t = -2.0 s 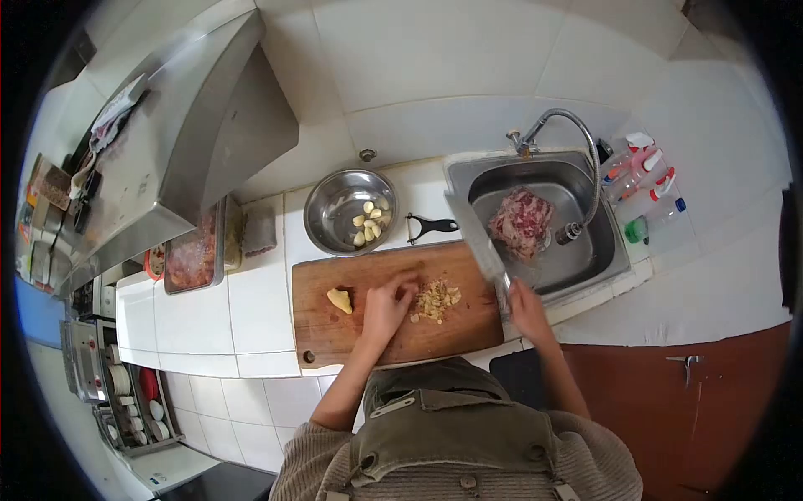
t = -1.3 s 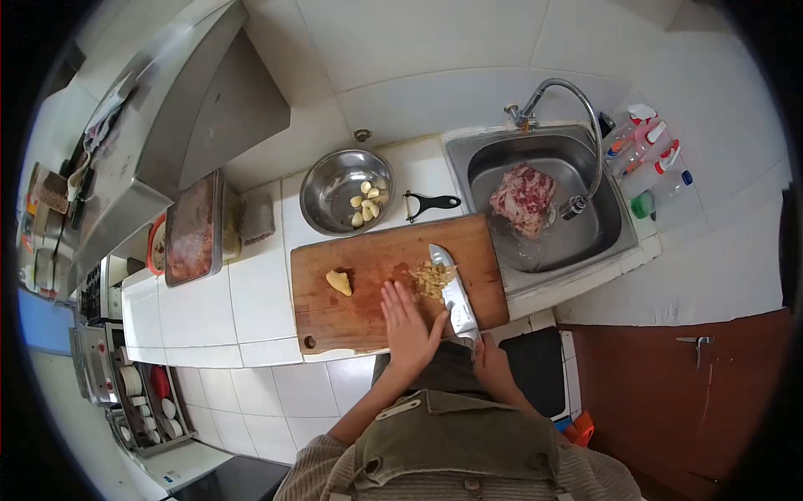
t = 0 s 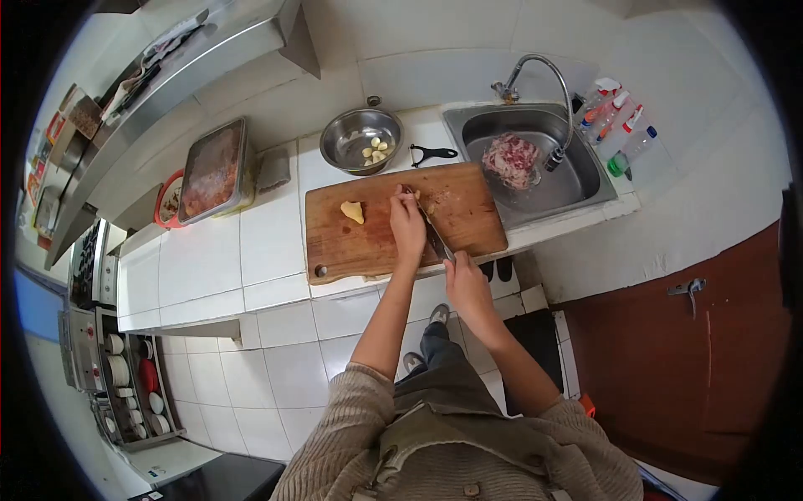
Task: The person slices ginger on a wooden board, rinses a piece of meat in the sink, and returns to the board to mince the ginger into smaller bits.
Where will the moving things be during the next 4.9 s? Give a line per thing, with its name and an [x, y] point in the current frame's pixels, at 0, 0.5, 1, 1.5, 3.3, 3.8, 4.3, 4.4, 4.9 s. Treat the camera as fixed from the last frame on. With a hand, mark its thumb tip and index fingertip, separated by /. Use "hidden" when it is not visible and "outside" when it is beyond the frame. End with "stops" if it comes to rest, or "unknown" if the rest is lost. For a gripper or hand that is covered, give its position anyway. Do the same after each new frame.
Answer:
steel kitchen knife: [434, 234] [465, 219] [440, 224] [429, 248] [403, 309] [388, 330] [394, 285] [416, 255] [448, 211]
left hand: [410, 190]/[412, 193] [416, 188]/[412, 184] [429, 187]/[416, 180] [406, 191]/[401, 183] unknown
right hand: [445, 258]/[456, 258] [480, 247]/[484, 253] [450, 252]/[452, 260] [427, 266]/[434, 269] [415, 310]/[417, 319] [417, 331]/[420, 343] [433, 313]/[430, 311] [447, 299]/[441, 294] [463, 249]/[465, 262]

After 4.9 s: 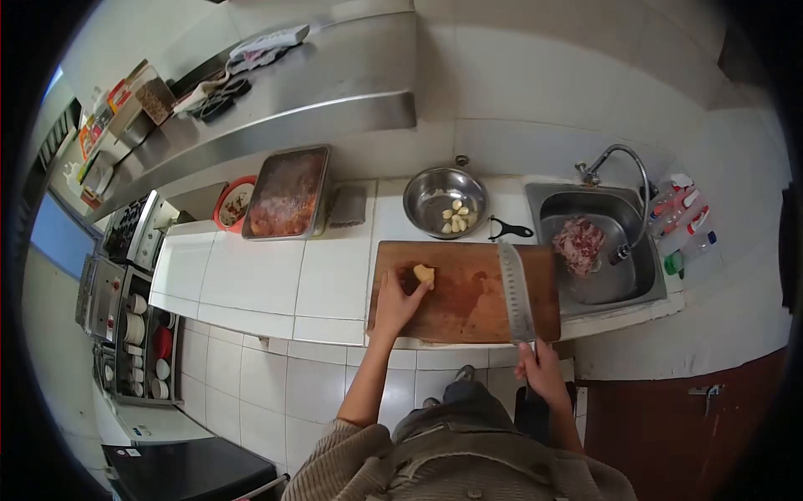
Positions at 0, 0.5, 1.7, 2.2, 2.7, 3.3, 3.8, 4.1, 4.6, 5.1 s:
steel kitchen knife: [518, 301] [515, 301] [483, 303] [500, 302] [495, 312] [479, 315] [488, 312] [490, 313] [515, 309] [526, 309]
peeled ginger chunk: [424, 274] [462, 292] [470, 291] [464, 294] [466, 292] [459, 296] [462, 295] [465, 292] [444, 280] [444, 280]
small ginger trimmings: hidden hidden hidden [486, 286] [486, 286] [486, 286] [486, 286] [486, 286] [486, 286] [473, 306]
left hand: [424, 282]/[410, 264] [464, 296]/[459, 278] [475, 290]/[474, 280] [467, 294]/[470, 284] [467, 288]/[467, 282] [463, 284]/[461, 285] [459, 285]/[462, 285] [459, 283]/[464, 280] [477, 283]/[483, 271] [476, 309]/[479, 303]
right hand: [523, 341]/[520, 351] [532, 331]/[536, 324] [492, 327]/[496, 328] [508, 334]/[514, 334] [507, 341]/[512, 339] [501, 352]/[504, 344] [501, 343]/[503, 340] [505, 344]/[511, 344] [521, 340]/[527, 340] [532, 342]/[538, 342]

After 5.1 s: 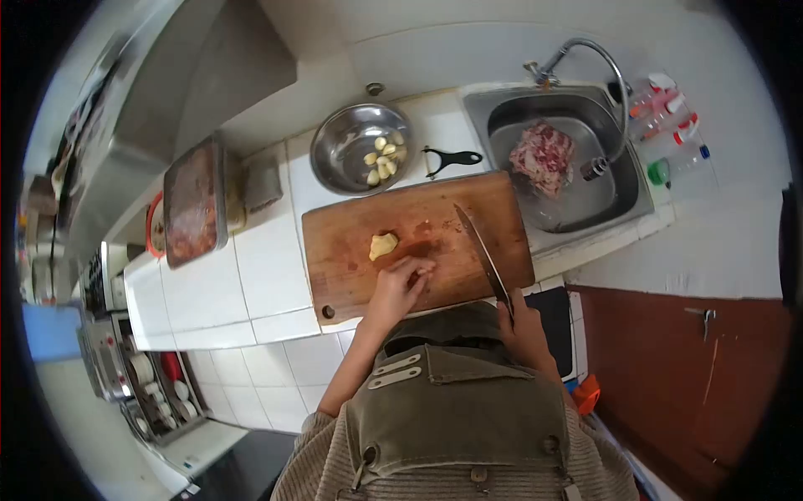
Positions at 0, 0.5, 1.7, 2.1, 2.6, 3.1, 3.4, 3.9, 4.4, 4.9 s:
steel kitchen knife: [487, 261] [459, 239] [461, 228] stops
peeled ginger chunk: [383, 245] [383, 245] [383, 245] [385, 243] [554, 185] hidden hidden hidden hidden hidden
flexible chrome faucet spout: [619, 78] [619, 78] [621, 79] [632, 68] [618, 67] stops
left hand: [425, 274]/[426, 266] [324, 334]/[324, 328] [267, 291]/[261, 282] [391, 246]/[378, 231] [543, 168]/[554, 168] [563, 154]/[568, 158] [568, 162]/[576, 165] [566, 158]/[573, 164] [572, 146]/[578, 158] [568, 116]/[556, 126]
right hand: [499, 302]/[507, 300] [487, 279]/[488, 263] [597, 166]/[610, 149] [601, 159]/[605, 147] [561, 80]/[552, 77] [550, 83]/[544, 76] [549, 82]/[543, 75] [548, 84]/[543, 76] [546, 74]/[535, 71] [546, 72]/[537, 76]

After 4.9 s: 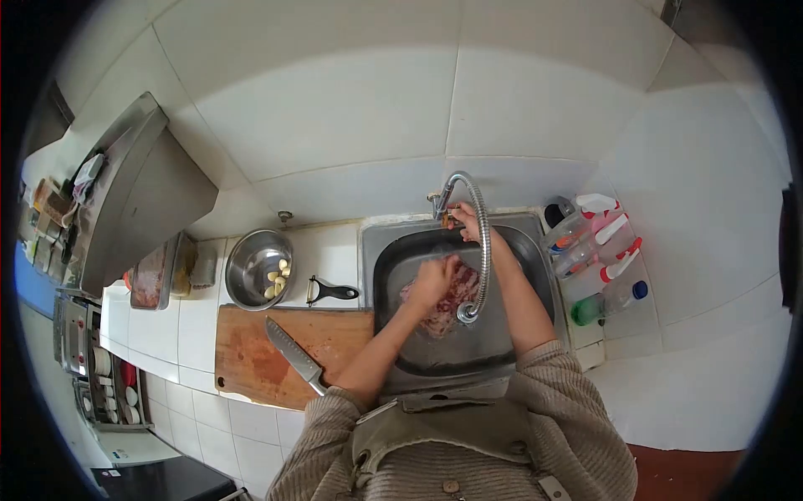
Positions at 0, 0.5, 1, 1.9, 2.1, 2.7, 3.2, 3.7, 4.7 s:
steel kitchen knife: [300, 359] [300, 359] [300, 359] [300, 359] [300, 359] [291, 360] [291, 376] [289, 384] [287, 384]
peeled ginger chunk: hidden hidden hidden hidden hidden [266, 354] [282, 368] stops
left hand: [459, 257]/[450, 265] [449, 279]/[446, 279] [438, 283]/[432, 286] [444, 298]/[439, 292] [439, 325]/[437, 313] [260, 360]/[254, 346] [275, 372]/[274, 363] stops
right hand: [449, 205]/[444, 208] [448, 206]/[444, 208] [450, 205]/[445, 208] [506, 283]/[504, 282] [491, 332]/[492, 331] [319, 396]/[320, 375] [317, 407]/[322, 398] [319, 420]/[327, 414] [316, 419]/[323, 416]

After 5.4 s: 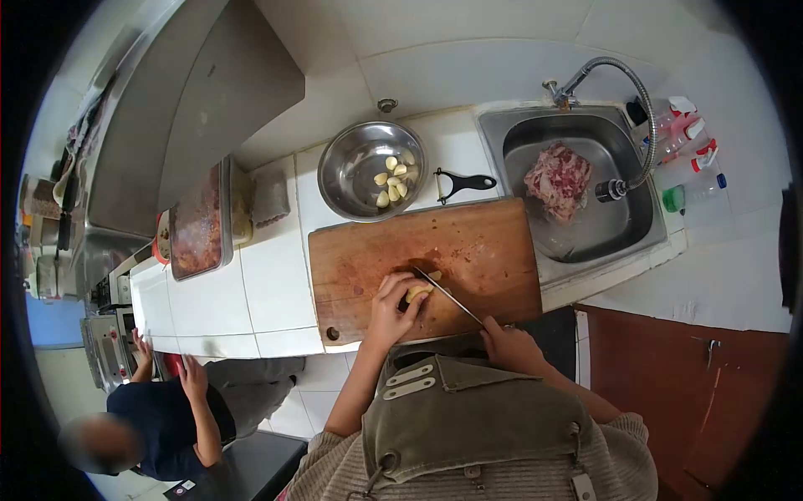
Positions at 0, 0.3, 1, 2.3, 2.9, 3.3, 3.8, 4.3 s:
peeled ginger chunk: [418, 291] [417, 292] [418, 292] [433, 287] stops
left hand: [423, 292]/[421, 282] [424, 292]/[419, 282] [423, 292]/[420, 283] [440, 288]/[435, 278] stops

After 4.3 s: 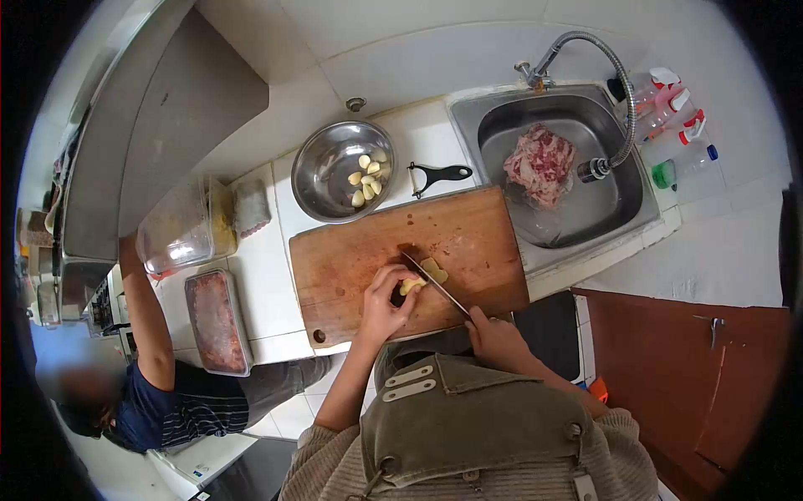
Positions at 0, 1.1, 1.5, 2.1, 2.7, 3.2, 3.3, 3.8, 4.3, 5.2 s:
steel kitchen knife: [442, 289] [447, 291] [443, 293] [446, 290] [422, 278] [443, 291] [442, 295] [428, 286] [441, 292] [428, 286]
right hand: [471, 324]/[477, 321] [476, 327]/[482, 323] [475, 331]/[483, 325] [473, 325]/[479, 320] [451, 310]/[453, 300] [474, 325]/[482, 320] [473, 329]/[481, 324] [459, 319]/[460, 307] [470, 324]/[478, 319] [453, 319]/[455, 309]

